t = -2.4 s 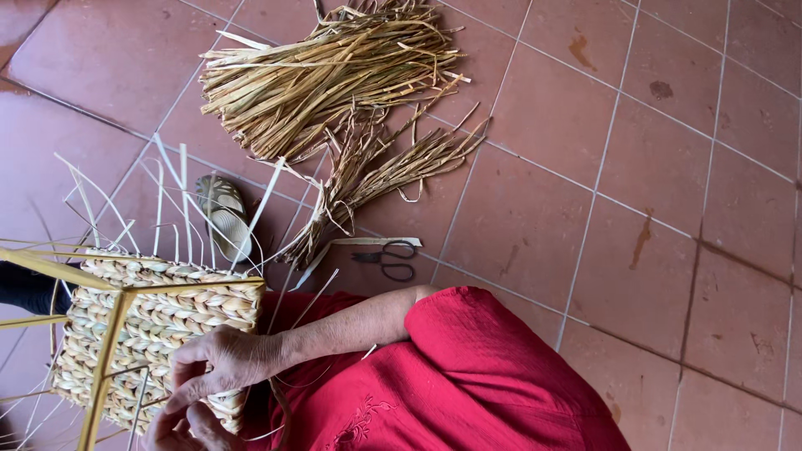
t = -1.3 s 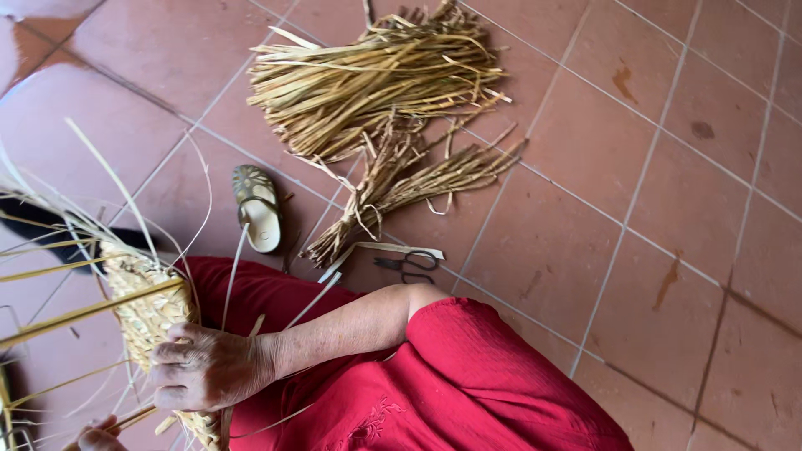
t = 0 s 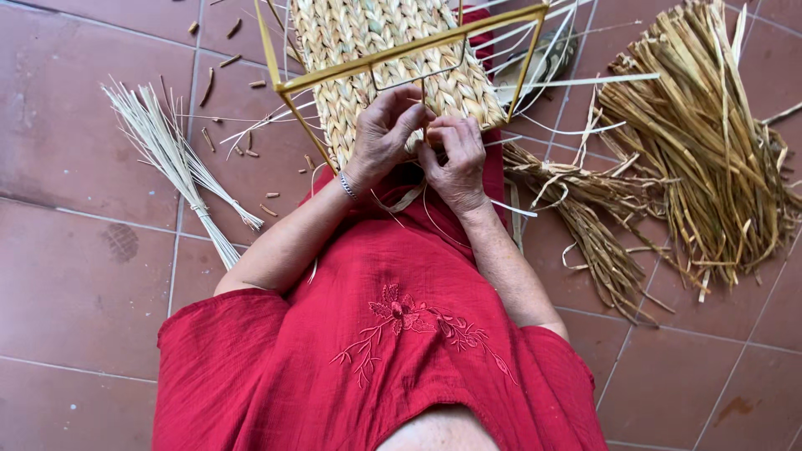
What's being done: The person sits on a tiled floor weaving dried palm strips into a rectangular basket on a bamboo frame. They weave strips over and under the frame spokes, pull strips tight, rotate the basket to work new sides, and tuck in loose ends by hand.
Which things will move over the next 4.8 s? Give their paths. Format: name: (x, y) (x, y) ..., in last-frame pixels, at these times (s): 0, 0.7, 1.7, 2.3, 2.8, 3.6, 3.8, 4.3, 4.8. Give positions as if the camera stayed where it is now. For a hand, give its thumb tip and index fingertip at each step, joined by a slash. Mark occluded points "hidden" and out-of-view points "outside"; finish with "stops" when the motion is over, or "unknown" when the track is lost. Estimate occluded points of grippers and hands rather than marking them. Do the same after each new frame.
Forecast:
rectangular woven basket with yellow frame: (391, 65) (389, 53) (382, 62) (379, 60) (386, 50) (372, 47) (368, 37) (375, 31) (369, 27)
left hand: (418, 108)/(423, 94) (400, 64)/(412, 30) (429, 43)/(421, 48) (438, 50)/(432, 51) (455, 10)/(450, 32) (473, 36)/(465, 34) (477, 26)/(461, 20) outside (496, 9)/(484, 7)
right hand: (424, 141)/(432, 139) (412, 138)/(425, 136) (479, 63)/(476, 52) (495, 25)/(489, 24) outside (531, 3)/outside outside outside outside

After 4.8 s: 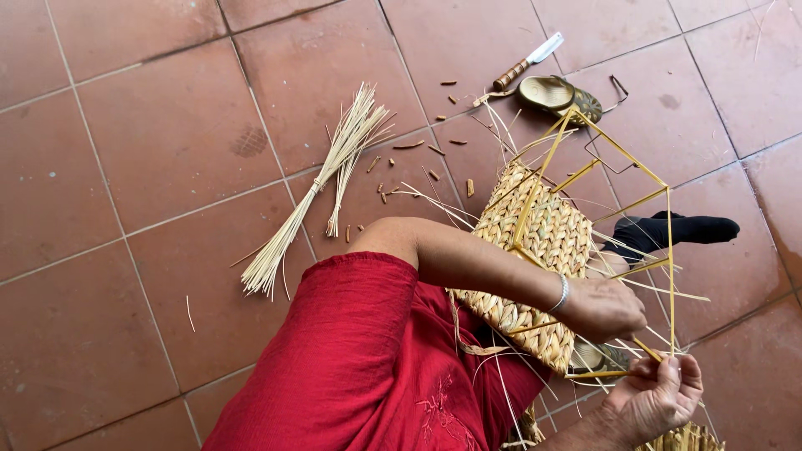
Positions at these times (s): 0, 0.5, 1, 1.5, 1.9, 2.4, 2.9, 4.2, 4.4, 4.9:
rectangular woven basket with yellow frame: (539, 251) (539, 256) (541, 253) (541, 258) (540, 259) (550, 267) (554, 274) (558, 290) (553, 301) (553, 303)
left hand: (623, 337)/(616, 326) (621, 333)/(605, 320) (629, 332)/(605, 323) (597, 311)/(591, 305) (579, 303)/(562, 300) (578, 321)/(602, 311) (540, 300)/(525, 296) (518, 298)/(529, 290) (516, 286)/(515, 282) (537, 314)/(535, 302)
right hand: (670, 357)/(685, 360) (668, 353)/(672, 355) (672, 351)/(678, 357) (674, 361)/(687, 368) (677, 370)/(685, 372) (603, 323)/(607, 322) (569, 316)/(577, 311) (561, 321)/(571, 331) (552, 318)/(561, 331) (565, 335)/(586, 330)

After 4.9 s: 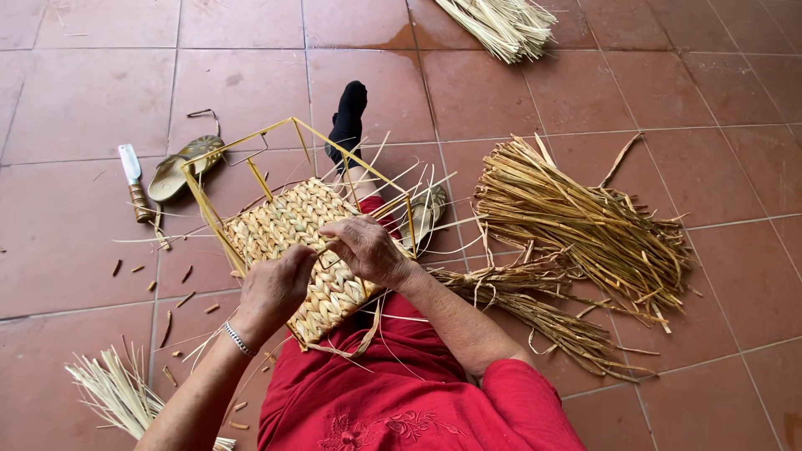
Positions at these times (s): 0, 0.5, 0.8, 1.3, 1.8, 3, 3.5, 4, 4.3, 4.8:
rectangular woven basket with yellow frame: (301, 248) (311, 249) (311, 252) (312, 253) (308, 254) (323, 168) (382, 170) (399, 231) (388, 238) (371, 229)
left hand: (314, 260)/(307, 258) (314, 265)/(298, 272) (310, 272)/(295, 279) (306, 279)/(293, 282) (298, 271)/(289, 253) (383, 266)/(358, 274) (426, 343)/(415, 339) (378, 292)/(374, 285) (324, 245)/(321, 244) (222, 231)/(232, 224)
right hand: (322, 249)/(322, 230) (406, 205)/(405, 203) (400, 215)/(406, 217) (398, 235)/(409, 236) (400, 243)/(404, 242) (390, 272)/(400, 271) (394, 322)/(401, 320) (347, 334)/(363, 331) (320, 350)/(317, 318) (475, 223)/(467, 222)

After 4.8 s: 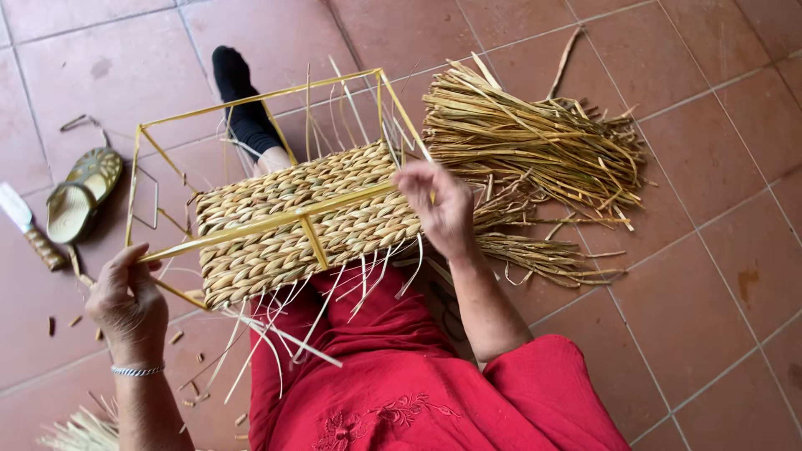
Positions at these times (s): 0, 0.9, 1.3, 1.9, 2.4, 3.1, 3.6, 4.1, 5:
rectangular woven basket with yellow frame: (301, 215) (293, 209) (288, 208) (298, 207) (297, 206) (294, 207) (294, 206) (298, 210) (284, 207)
left hand: (135, 261)/(143, 250) (224, 255)/(212, 248) (276, 232)/(275, 222) (288, 226)/(275, 232) (312, 219)/(307, 214) (318, 214)/(305, 218) (329, 209)/(329, 204) (345, 205)/(340, 205) (395, 181)/(393, 167)
right hand: (408, 185)/(400, 184) (412, 169)/(431, 140) (381, 180)/(386, 168) (333, 212)/(331, 190) (334, 211)/(336, 204) (373, 185)/(367, 184) (368, 187)/(368, 184) (408, 183)/(414, 178) (392, 166)/(405, 167)

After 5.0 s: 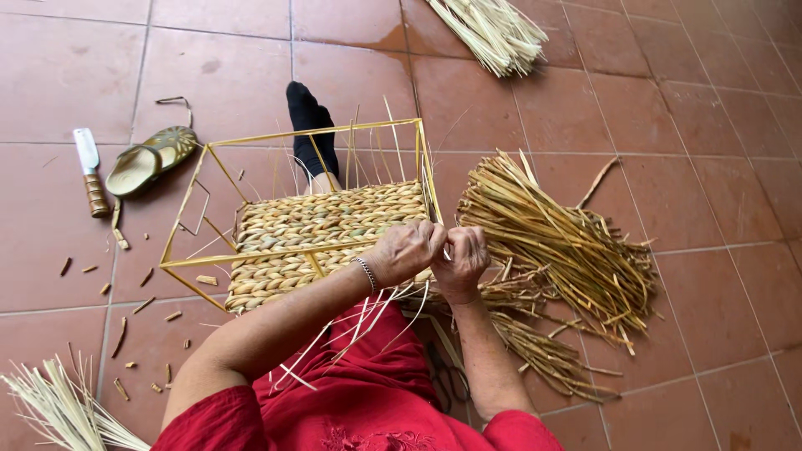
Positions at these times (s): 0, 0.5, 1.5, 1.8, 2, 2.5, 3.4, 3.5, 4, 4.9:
rectangular woven basket with yellow frame: (328, 238) (326, 234) (325, 232) (322, 221) (327, 231) (314, 234) (314, 237) (318, 239) (315, 239) (311, 225)
left hand: (432, 246)/(434, 233) (438, 227)/(432, 233) (439, 231)/(421, 236) (437, 240)/(416, 245) (418, 251)/(396, 257) (383, 272)/(367, 272) (382, 292)/(365, 302) (383, 297)/(366, 306) (386, 298)/(369, 305) (389, 271)/(375, 277)
right hand: (435, 232)/(448, 238) (440, 243)/(433, 241) (437, 261)/(435, 264) (430, 269)/(430, 275) (413, 282)/(417, 288) (387, 303)/(388, 304) (395, 252)/(398, 238) (400, 245)/(398, 240) (407, 197)/(402, 210) (423, 149)/(418, 155)

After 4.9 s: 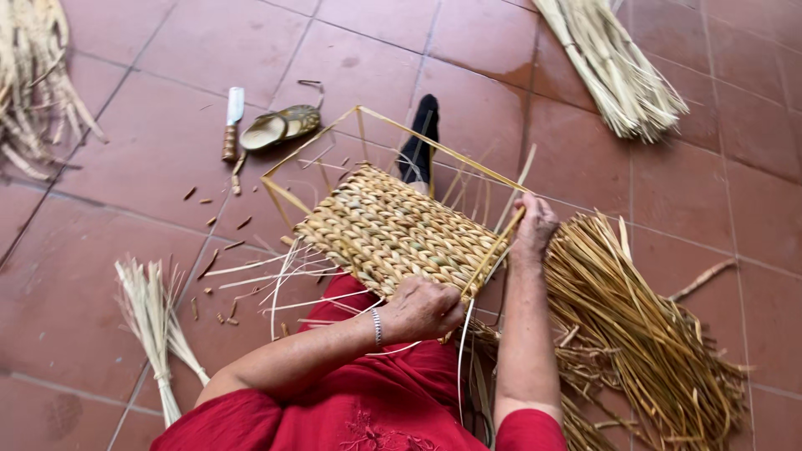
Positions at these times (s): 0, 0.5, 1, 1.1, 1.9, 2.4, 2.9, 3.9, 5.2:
rectangular woven basket with yellow frame: (399, 233) (394, 237) (398, 247) (398, 249) (404, 257) (403, 253) (393, 253) (385, 249) (388, 256)
left hand: (460, 305)/(444, 305) (471, 283)/(459, 277) (467, 304)/(445, 309) (464, 314)/(440, 315) (443, 326)/(430, 328) (415, 283)/(411, 274) (420, 276)/(416, 277) (400, 278)/(394, 274) (391, 308)/(391, 303)
right hand: (530, 194)/(522, 199) (501, 230)/(512, 230) (483, 261)/(476, 257) (480, 261)/(470, 263) (456, 286)/(453, 275) (499, 284)/(497, 268) (517, 250)/(515, 230) (427, 265)/(437, 270) (433, 264)/(442, 270)

